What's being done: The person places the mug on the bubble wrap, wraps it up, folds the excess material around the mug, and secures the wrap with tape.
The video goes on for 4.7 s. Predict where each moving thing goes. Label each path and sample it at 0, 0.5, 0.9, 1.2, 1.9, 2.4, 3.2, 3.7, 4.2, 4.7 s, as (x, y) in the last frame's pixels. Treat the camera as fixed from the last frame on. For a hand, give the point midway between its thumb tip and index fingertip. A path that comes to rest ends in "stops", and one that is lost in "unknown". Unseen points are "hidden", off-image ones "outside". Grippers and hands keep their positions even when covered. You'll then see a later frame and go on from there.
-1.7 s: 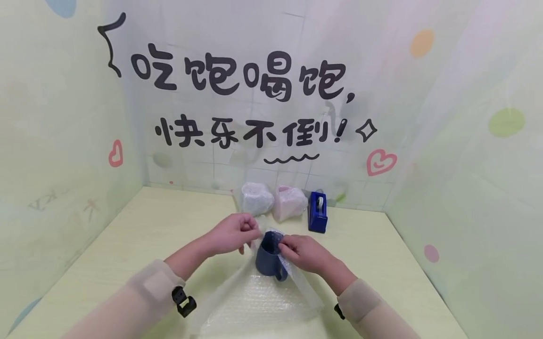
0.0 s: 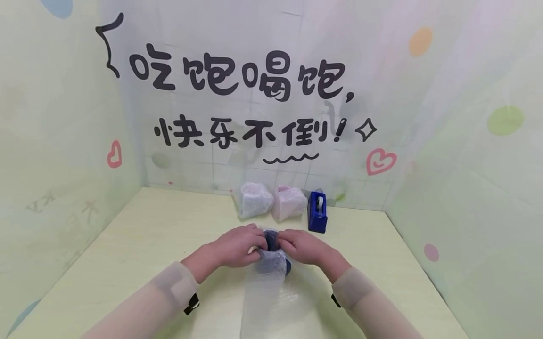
bubble wrap sheet: (271, 282) (274, 281) (273, 281) (273, 280) (279, 274) (268, 260) (271, 252) (268, 257) stops
left hand: (253, 252) (256, 251) (257, 249) (257, 250) (256, 251) (257, 251) (258, 233) (262, 236) (257, 249) (259, 254)
right hand: (272, 244) (270, 240) (268, 238) (270, 254) (265, 323) (259, 254) (275, 230) (266, 252) stops

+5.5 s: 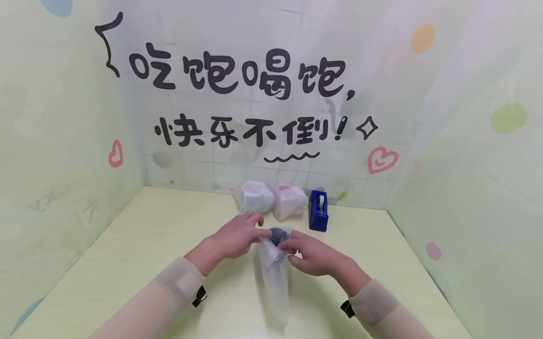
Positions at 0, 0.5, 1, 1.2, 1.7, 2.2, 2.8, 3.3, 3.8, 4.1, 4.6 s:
bubble wrap sheet: (274, 266) (273, 268) (274, 265) (273, 263) (269, 256) stops
left hand: (257, 239) (265, 236) (266, 239) (265, 239) stops
right hand: (276, 252) (273, 253) (267, 311) (267, 298) (271, 250) (276, 242) (275, 242) (274, 243) (268, 248) stops

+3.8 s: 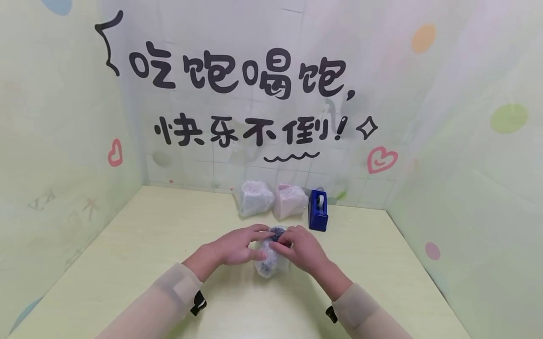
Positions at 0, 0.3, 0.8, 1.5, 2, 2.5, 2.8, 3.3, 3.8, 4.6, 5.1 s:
right hand: (268, 247) (268, 247) (268, 251) (272, 252) (310, 213) (315, 211) (314, 214) (314, 209) (314, 207) (315, 211) (314, 216)

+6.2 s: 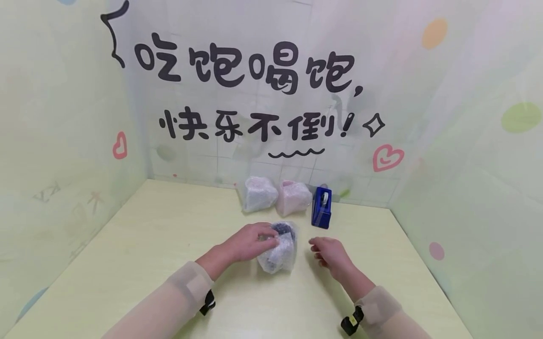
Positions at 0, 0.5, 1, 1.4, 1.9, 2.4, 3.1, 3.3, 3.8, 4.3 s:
strip of clear tape: hidden hidden hidden (319, 226) (318, 231) (319, 230) (319, 228) (319, 229) (318, 230) (300, 228)
right hand: (303, 241) (310, 257) (316, 219) (312, 215) (312, 217) (312, 219) (314, 224) (312, 222) (310, 220) (296, 219)

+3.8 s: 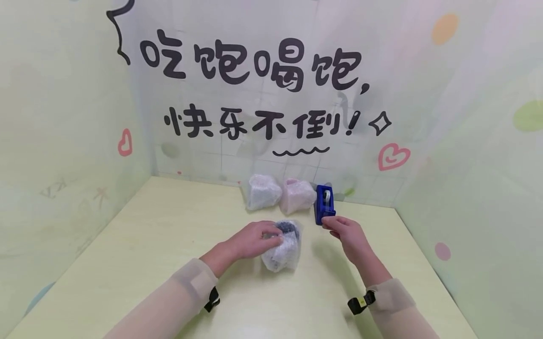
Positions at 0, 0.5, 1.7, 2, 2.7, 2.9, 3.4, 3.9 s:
strip of clear tape: (322, 229) (304, 227) (285, 215) (286, 216) (286, 216) (284, 219) (282, 224) (280, 228)
right hand: (315, 219) (300, 218) (278, 205) (278, 207) (279, 206) (277, 210) (276, 217) (274, 225)

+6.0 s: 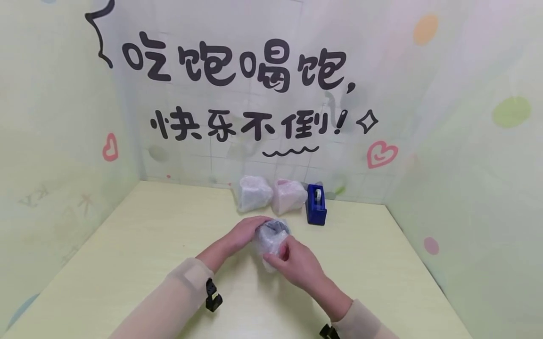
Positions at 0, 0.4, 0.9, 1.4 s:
dark blue mug: (273, 241) (272, 240) (272, 222) (270, 216)
bubble wrap sheet: (272, 245) (273, 243) (273, 224) (272, 218)
right hand: (266, 256) (283, 242) (280, 218) (278, 212)

